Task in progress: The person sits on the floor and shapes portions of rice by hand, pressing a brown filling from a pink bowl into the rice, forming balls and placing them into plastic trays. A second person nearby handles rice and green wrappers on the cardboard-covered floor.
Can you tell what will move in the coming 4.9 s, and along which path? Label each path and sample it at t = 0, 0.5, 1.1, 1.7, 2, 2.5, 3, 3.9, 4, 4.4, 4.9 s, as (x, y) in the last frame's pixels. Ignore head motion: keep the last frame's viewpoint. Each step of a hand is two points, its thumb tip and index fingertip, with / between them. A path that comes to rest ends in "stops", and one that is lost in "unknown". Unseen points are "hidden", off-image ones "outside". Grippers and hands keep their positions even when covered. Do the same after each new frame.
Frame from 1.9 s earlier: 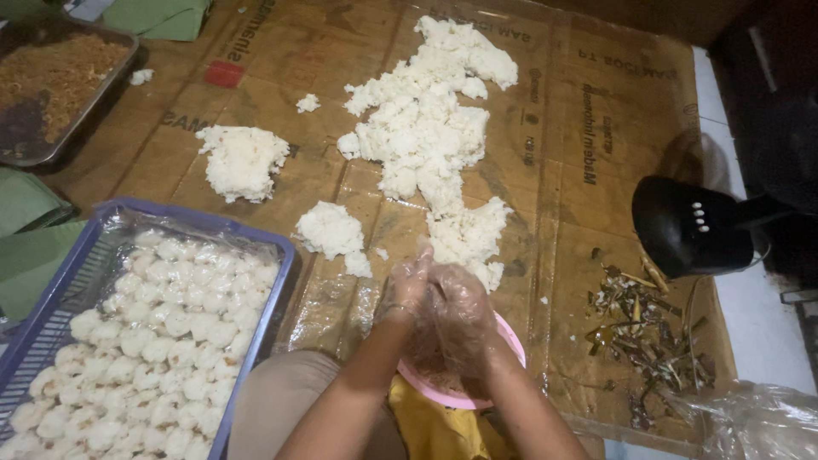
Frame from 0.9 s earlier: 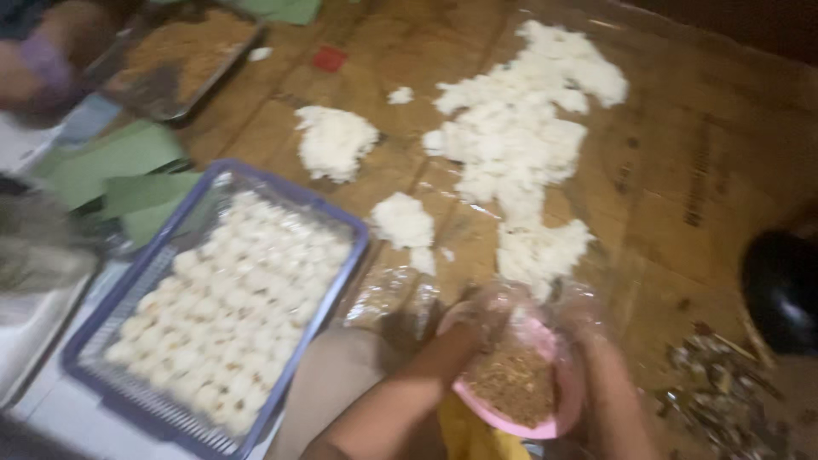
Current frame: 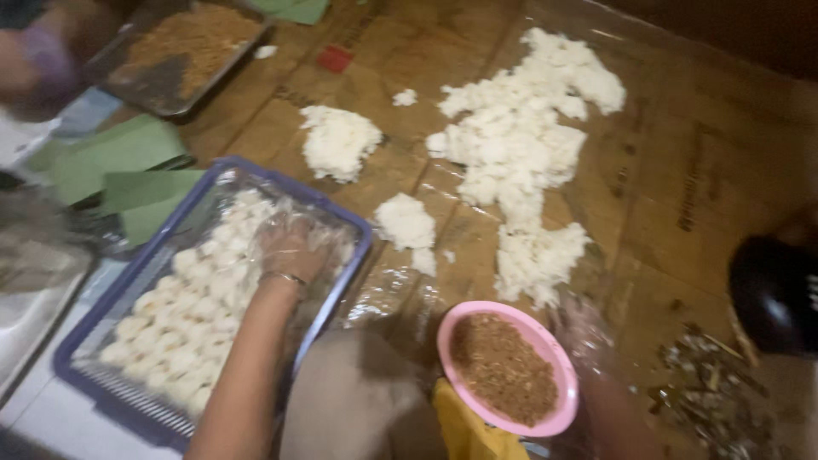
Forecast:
rice ball: hidden hidden (486, 292) (492, 293) (496, 306) (499, 304) (500, 292) (484, 284) (484, 287) hidden hidden
left hand: (342, 240)/(313, 214) (497, 277)/(494, 266) (483, 263)/(491, 280) (493, 292)/(488, 287) (501, 294)/(507, 287) (500, 282)/(503, 286) (503, 277)/(492, 292) (485, 266)/(485, 268) (485, 267)/(484, 269) (494, 299)/(488, 294) (309, 211)/(308, 194)
right hand: (558, 310)/(558, 304) (570, 314)/(571, 314) (489, 295)/(480, 300) (503, 331)/(500, 332) (514, 307)/(508, 296) (512, 313)/(503, 299) (483, 307)/(488, 288) (508, 291)/(505, 284) (510, 293)/(507, 279) (514, 299)/(510, 289) (556, 288)/(565, 284)

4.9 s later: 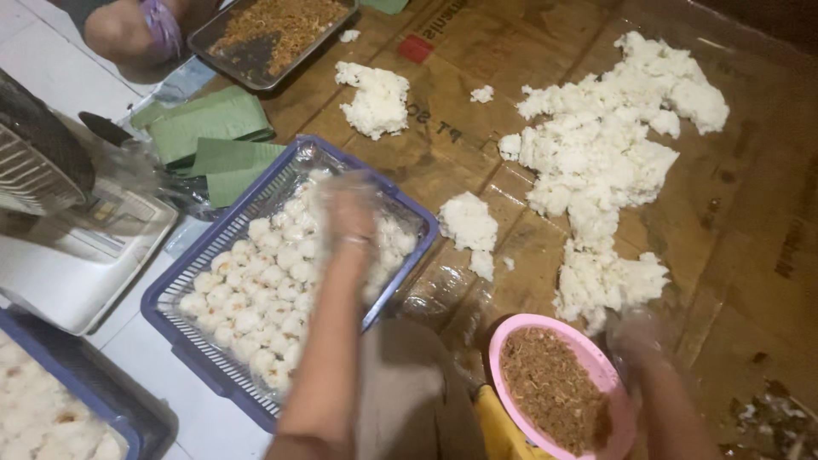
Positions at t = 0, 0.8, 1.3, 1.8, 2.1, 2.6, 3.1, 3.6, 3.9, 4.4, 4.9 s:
rice ball: hidden hidden hidden (539, 321) (545, 314) (556, 329) (550, 327) (558, 313) (568, 323) (580, 336) hidden
left hand: (368, 197)/(369, 180) (591, 303)/(585, 287) (552, 288)/(546, 284) (541, 281)/(555, 309) (556, 301)/(551, 292) (554, 308)/(567, 307) (543, 302)/(560, 309) (556, 294)/(549, 300) (537, 273)/(532, 280) (583, 320)/(594, 309) (304, 200)/(302, 197)
right hand: (611, 315)/(621, 312) (603, 310)/(612, 307) (597, 322)/(600, 314) (542, 324)/(547, 306) (536, 367)/(523, 378) (574, 337)/(566, 329) (558, 337)/(555, 324) (575, 296)/(554, 301) (556, 319)/(547, 307) (623, 290)/(629, 291) (617, 324)/(628, 308)

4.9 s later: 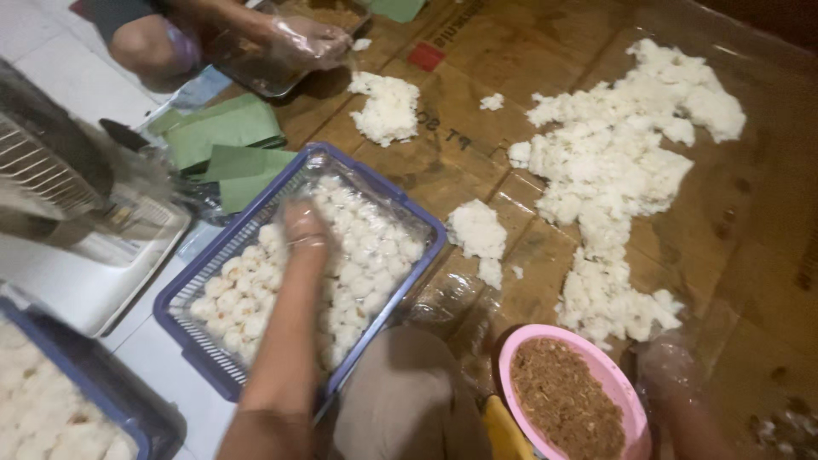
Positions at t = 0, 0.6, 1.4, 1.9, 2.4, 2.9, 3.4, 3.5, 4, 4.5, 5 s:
rice ball: hidden hidden hidden (545, 330) (557, 323) (556, 336) (559, 333) (567, 341) (571, 338) (575, 335) (539, 309)
left hand: (314, 205)/(313, 203) (445, 224)/(434, 196) (543, 286)/(543, 284) (561, 294)/(583, 311) (557, 309)/(550, 303) (553, 313)/(563, 320) (552, 309)/(566, 315) (556, 314)/(568, 318) (551, 307)/(566, 325) (566, 290)/(580, 308) (554, 307)/(541, 307)
right hand: (630, 335)/(642, 320) (642, 340)/(643, 336) (603, 301)/(597, 299) (540, 339)/(556, 311) (509, 386)/(528, 361) (581, 344)/(580, 336) (578, 366)/(586, 354) (571, 356)/(584, 340) (517, 367)/(544, 335) (602, 321)/(581, 315) (559, 335)/(554, 335)

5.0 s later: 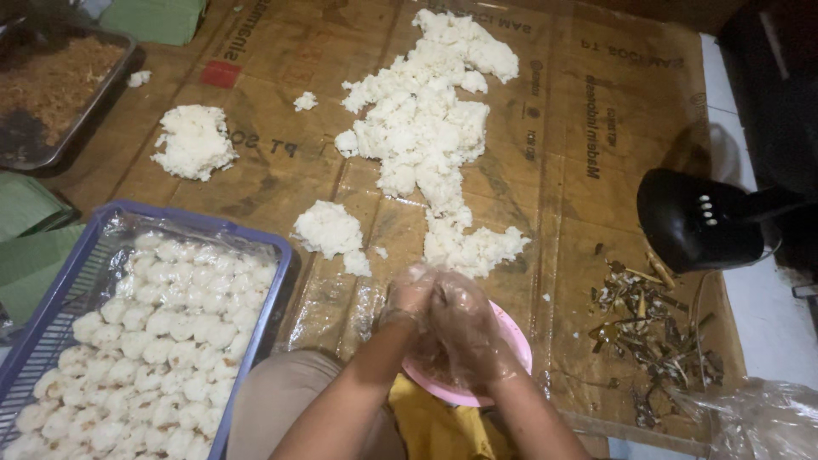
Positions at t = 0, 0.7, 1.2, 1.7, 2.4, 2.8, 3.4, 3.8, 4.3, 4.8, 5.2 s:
rice ball: hidden hidden hidden hidden hidden hidden (432, 282) (436, 278) (441, 292) (442, 296) (439, 285)
left hand: (436, 266)/(429, 270) (448, 242)/(429, 243) (147, 273)/(129, 264) (178, 281)/(132, 253) (425, 257)/(415, 251) (426, 255)/(426, 253) (414, 253)/(435, 266) (434, 274)/(431, 268) (446, 279)/(452, 270) (429, 263)/(448, 268) (428, 261)/(434, 279)
right hand: (438, 291)/(434, 293) (454, 288)/(454, 287) (546, 289)/(551, 278) (508, 251)/(509, 235) (495, 246)/(500, 237) (490, 241)/(483, 235) (425, 325)/(429, 284) (423, 345)/(431, 318) (448, 284)/(449, 288) (419, 352)/(434, 305) (418, 321)/(438, 276)

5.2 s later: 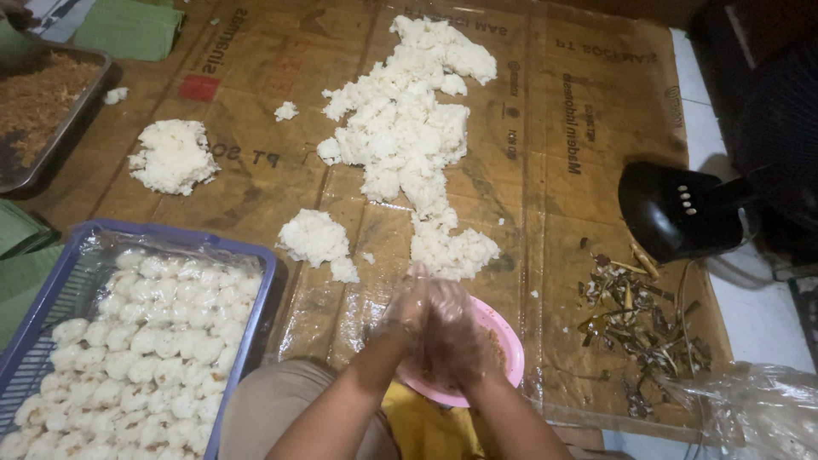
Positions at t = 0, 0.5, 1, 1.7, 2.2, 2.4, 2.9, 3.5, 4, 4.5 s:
rice ball: (428, 287) (422, 274) (414, 273) (419, 285) hidden hidden hidden hidden hidden hidden
left hand: (417, 264)/(424, 282) (415, 253)/(412, 264) (401, 249)/(417, 271) (415, 266)/(423, 270) (432, 265)/(435, 267) (392, 257)/(397, 259) (256, 310)/(251, 310) (432, 283)/(427, 267) (420, 267)/(416, 260) (429, 269)/(423, 262)
right hand: (409, 324)/(426, 278) (429, 285)/(423, 266) (428, 286)/(440, 270) (423, 288)/(429, 294) (429, 286)/(423, 278) (431, 292)/(431, 291) (547, 275)/(556, 280) (483, 271)/(487, 268) (500, 283)/(507, 272) (481, 264)/(480, 247)

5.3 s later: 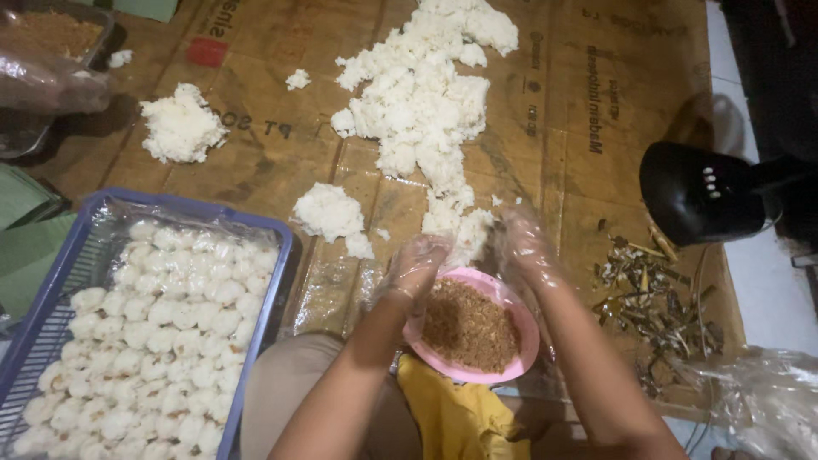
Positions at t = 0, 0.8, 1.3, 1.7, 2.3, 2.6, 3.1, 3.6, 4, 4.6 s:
rice ball: hidden (444, 267) (445, 266) (445, 271) (448, 271) (444, 271) (454, 252) (460, 264) (464, 272) hidden
left hand: (443, 248)/(434, 241) (440, 241)/(467, 250) (443, 259)/(438, 257) (442, 263)/(446, 259) (441, 256)/(449, 250) (443, 253)/(456, 258) (434, 240)/(443, 253) (429, 250)/(418, 253) (463, 258)/(455, 253) (241, 265)/(231, 270)
right hand: (498, 222)/(493, 227) (418, 330)/(435, 305) (464, 305)/(458, 308) (468, 288)/(464, 298) (473, 274)/(462, 265) (430, 309)/(430, 283) (469, 237)/(456, 248) (430, 287)/(430, 274) (479, 252)/(482, 244) (502, 241)/(504, 226)

